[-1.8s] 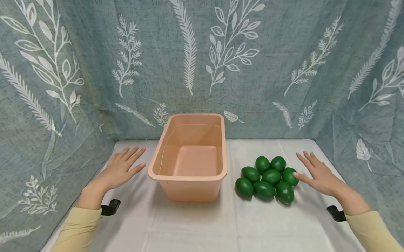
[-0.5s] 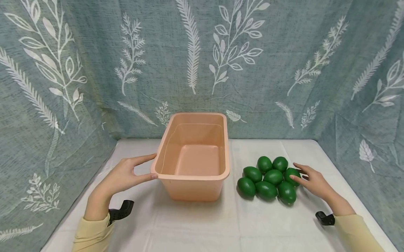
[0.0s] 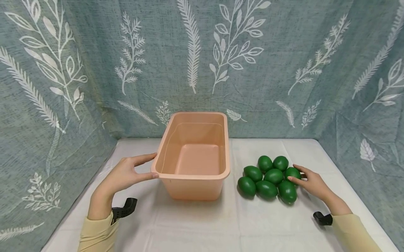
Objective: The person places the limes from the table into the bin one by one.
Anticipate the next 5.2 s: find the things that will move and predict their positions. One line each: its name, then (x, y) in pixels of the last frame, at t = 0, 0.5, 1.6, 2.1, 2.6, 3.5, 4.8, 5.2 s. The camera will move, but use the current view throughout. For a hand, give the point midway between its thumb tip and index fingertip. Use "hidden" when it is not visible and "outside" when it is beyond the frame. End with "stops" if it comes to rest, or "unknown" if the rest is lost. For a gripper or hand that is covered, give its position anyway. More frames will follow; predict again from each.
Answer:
green lime: (292, 176) (293, 176) (302, 173) (299, 159) (286, 147) (253, 133) (194, 135) (210, 152)
right hand: (280, 169) (281, 170) (290, 166) (287, 152) (273, 141) (240, 128) (185, 126) (198, 123)

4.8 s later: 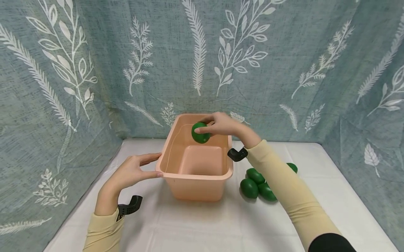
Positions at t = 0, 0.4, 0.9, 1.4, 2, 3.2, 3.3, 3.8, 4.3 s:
green lime: (201, 132) (217, 151) stops
right hand: (189, 127) (202, 124) (234, 127) (264, 133) (281, 146) (279, 165) stops

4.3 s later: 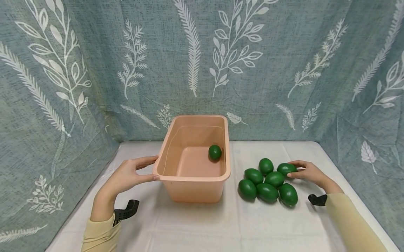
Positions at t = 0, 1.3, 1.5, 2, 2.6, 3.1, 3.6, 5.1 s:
green lime: (287, 170) (285, 158) (282, 155) (272, 149) (259, 142) (245, 136) (224, 134) (187, 154)
right hand: (277, 167) (275, 155) (272, 153) (263, 147) (250, 139) (236, 134) (217, 131) (218, 130)

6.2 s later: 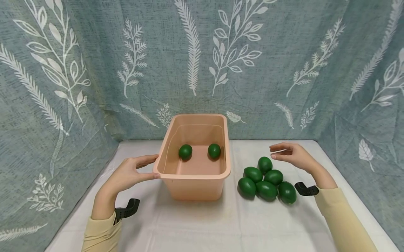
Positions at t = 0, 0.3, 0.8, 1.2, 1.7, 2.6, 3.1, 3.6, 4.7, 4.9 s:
green lime: (287, 193) (287, 193) (287, 193) (287, 193) (287, 193) (291, 185) (290, 174) (276, 157) (247, 135) (238, 133)
right hand: (261, 151) (267, 160) (276, 174) (278, 186) (277, 189) (279, 181) (279, 171) (266, 156) (238, 135) (230, 133)

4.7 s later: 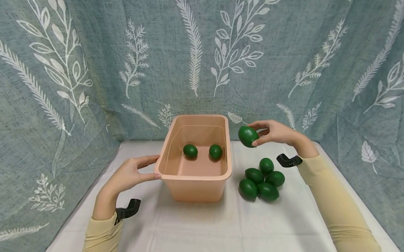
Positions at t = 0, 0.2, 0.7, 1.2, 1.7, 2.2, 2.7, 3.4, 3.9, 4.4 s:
green lime: (249, 137) (241, 135) (219, 134) (203, 136) (197, 174) (197, 174) (197, 174) (197, 174) (197, 174) hidden
right hand: (240, 135) (232, 134) (211, 132) (196, 133) (210, 131) (234, 138) (251, 149) (267, 164) (269, 173) (265, 174)

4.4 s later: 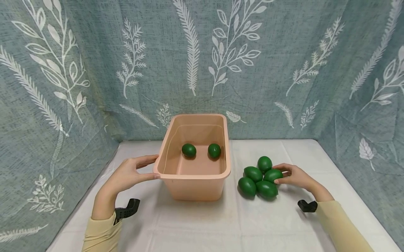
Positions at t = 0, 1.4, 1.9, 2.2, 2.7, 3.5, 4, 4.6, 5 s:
green lime: (273, 176) (277, 162) (266, 149) (258, 143) (244, 134) (216, 133) (209, 157) stops
right hand: (264, 173) (267, 159) (257, 147) (250, 141) (236, 132) (208, 131) (198, 131) (219, 132) (235, 137)

